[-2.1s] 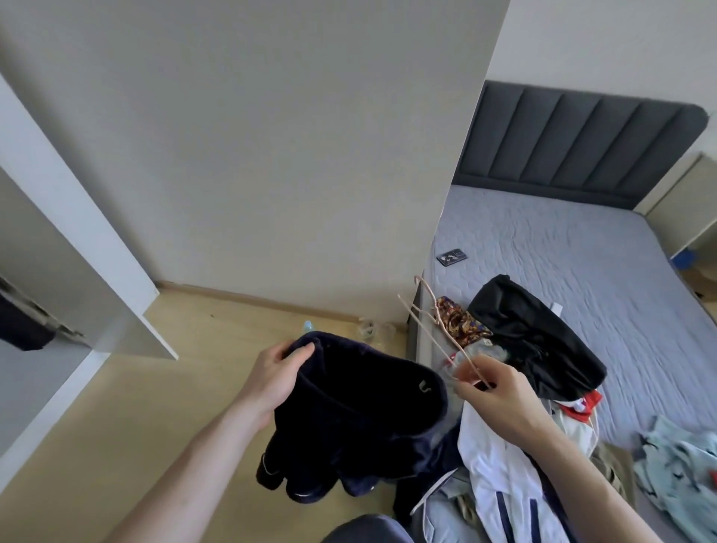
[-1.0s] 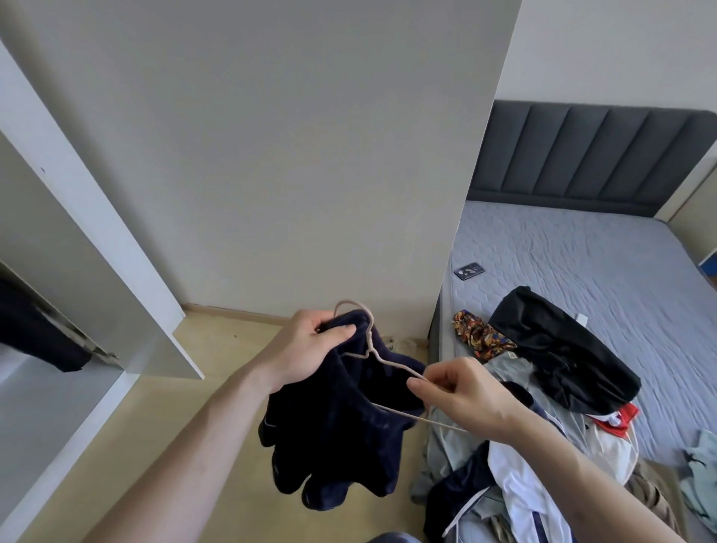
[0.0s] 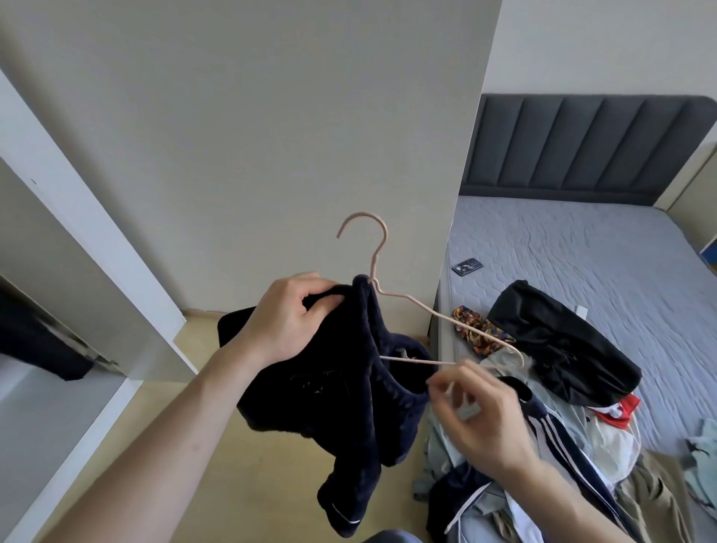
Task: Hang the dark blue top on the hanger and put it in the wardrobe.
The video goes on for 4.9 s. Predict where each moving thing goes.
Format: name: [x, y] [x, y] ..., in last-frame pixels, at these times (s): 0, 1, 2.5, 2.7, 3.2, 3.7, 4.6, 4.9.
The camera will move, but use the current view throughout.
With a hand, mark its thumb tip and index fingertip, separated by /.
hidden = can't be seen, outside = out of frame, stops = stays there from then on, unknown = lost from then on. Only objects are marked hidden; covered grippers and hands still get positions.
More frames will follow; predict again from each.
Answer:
dark blue top: [330, 386] [383, 387] [279, 422] [190, 442] [89, 450] [10, 359] outside outside
pink wire hanger: [379, 293] [374, 303] [222, 341] [132, 337] outside outside outside outside
left hand: [339, 293]/[352, 292] [344, 309]/[356, 305] [204, 380]/[217, 395] [105, 383]/[129, 387] outside outside outside outside
right hand: [434, 387]/[432, 385] [511, 342]/[517, 342] [338, 433]/[310, 432] [266, 358]/[301, 353] [149, 327]/[169, 341] [42, 284]/[54, 302] outside outside

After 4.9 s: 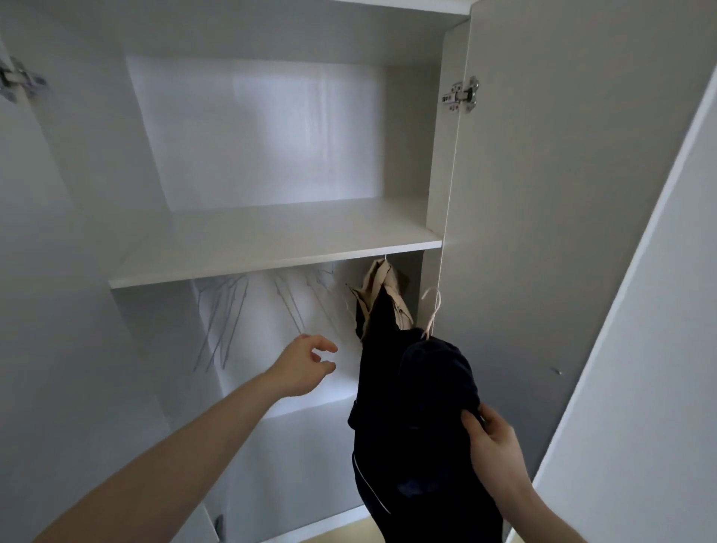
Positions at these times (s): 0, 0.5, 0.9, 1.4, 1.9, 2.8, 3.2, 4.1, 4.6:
dark blue top: [420, 437] [404, 406] [405, 387] [396, 376] [392, 379] [340, 359] [340, 344] [356, 347] [355, 341]
pink wire hanger: [429, 329] [408, 307] [401, 299] [391, 292] [381, 294] [345, 269] hidden hidden hidden
white wire hanger: hidden [337, 293] [336, 291] [338, 293] [327, 295] [288, 303] [291, 301] [311, 294] [326, 303]
left hand: [334, 361]/[337, 349] [349, 331]/[350, 321] [357, 318]/[357, 313] [347, 313]/[353, 310] [334, 313]/[335, 309] [293, 319]/[292, 314] [296, 321]/[297, 316] [318, 306]/[317, 302] [330, 332]/[331, 322]
right hand: [464, 411]/[451, 416] [435, 375]/[425, 373] [431, 360]/[423, 356] [424, 348]/[416, 345] [419, 346]/[409, 344] [353, 309]/[346, 308] [357, 292]/[353, 293] [366, 301]/[371, 301] [366, 323]/[371, 320]

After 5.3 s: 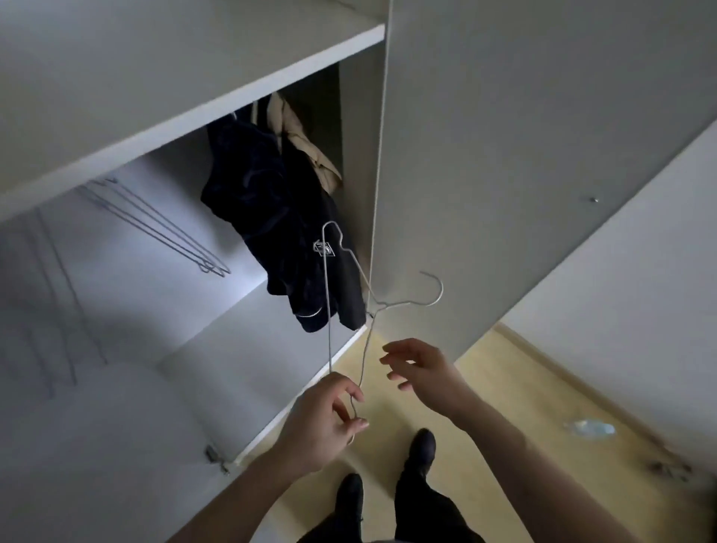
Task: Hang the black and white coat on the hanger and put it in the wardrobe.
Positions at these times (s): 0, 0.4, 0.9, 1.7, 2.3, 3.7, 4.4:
white wire hanger: [356, 313] [546, 448] outside outside hidden outside hidden
left hand: [367, 423]/[360, 401] outside/[473, 534] outside outside outside outside unknown
right hand: [390, 359]/[383, 351] [528, 491]/[536, 496] outside outside unknown

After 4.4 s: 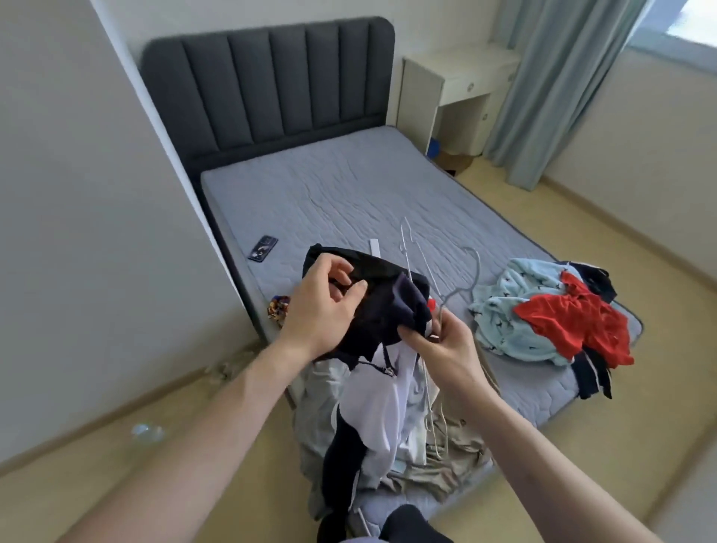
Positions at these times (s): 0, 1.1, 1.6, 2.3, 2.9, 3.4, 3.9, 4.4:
black and white coat: [375, 392] [362, 352] [402, 433] [247, 503] outside outside outside outside
white wire hanger: [431, 325] [416, 255] [404, 325] [392, 357] [269, 525] outside outside [58, 538]
left hand: [363, 280]/[354, 274] [402, 382]/[417, 417] [339, 398]/[343, 435] outside/[92, 532] outside outside outside outside
right hand: [400, 330]/[429, 338] [374, 287]/[418, 296] [386, 355]/[428, 331] [356, 393]/[371, 371] [267, 504]/[242, 530] [158, 540]/outside outside [151, 487]/[113, 493]

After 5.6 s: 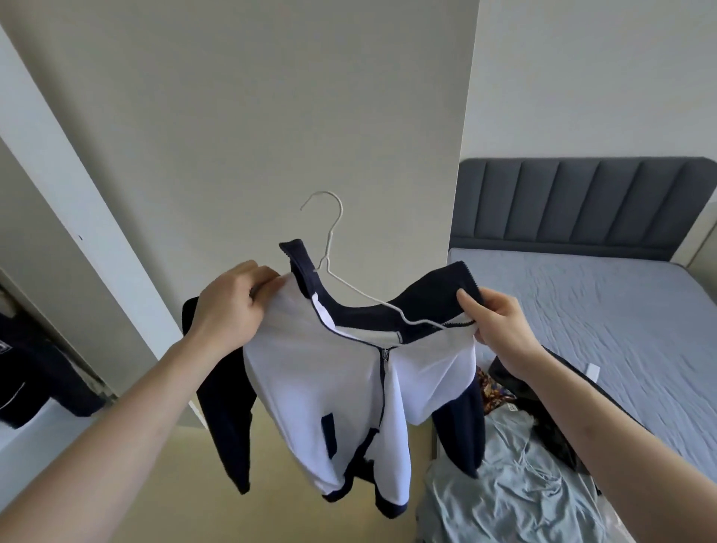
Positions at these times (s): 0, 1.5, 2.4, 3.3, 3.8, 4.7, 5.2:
black and white coat: [353, 381] [461, 389] [593, 513] [522, 509] [525, 529] [523, 520] [518, 519]
white wire hanger: [334, 280] [477, 307] [557, 452] [460, 418] stops
left hand: [277, 275]/[277, 288] [439, 330]/[436, 346] [544, 460]/[547, 471] [466, 469]/[467, 459] [490, 510]/[493, 504] [465, 467]/[475, 467] [459, 453]/[449, 443]
right hand: [459, 290]/[452, 308] [542, 342]/[546, 314] [614, 471]/[611, 464] [508, 527]/[514, 519] outside outside outside

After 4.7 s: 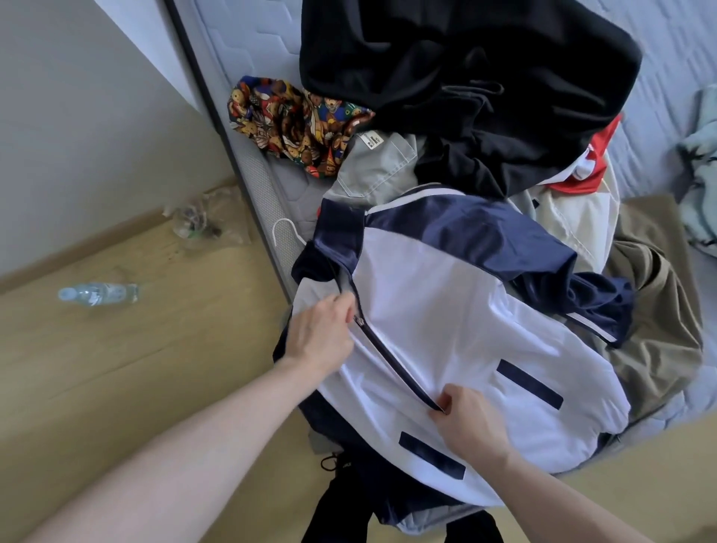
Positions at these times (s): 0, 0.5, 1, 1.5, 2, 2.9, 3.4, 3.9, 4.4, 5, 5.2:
black and white coat: [448, 347] [440, 347] [437, 368] hidden hidden hidden hidden hidden hidden hidden hidden
left hand: [331, 324]/[346, 320] [314, 296]/[288, 287] [301, 339]/[285, 369] unknown
right hand: [437, 408]/[446, 414] [432, 412]/[439, 412] [440, 391]/[446, 368] [642, 494]/[586, 314] unknown

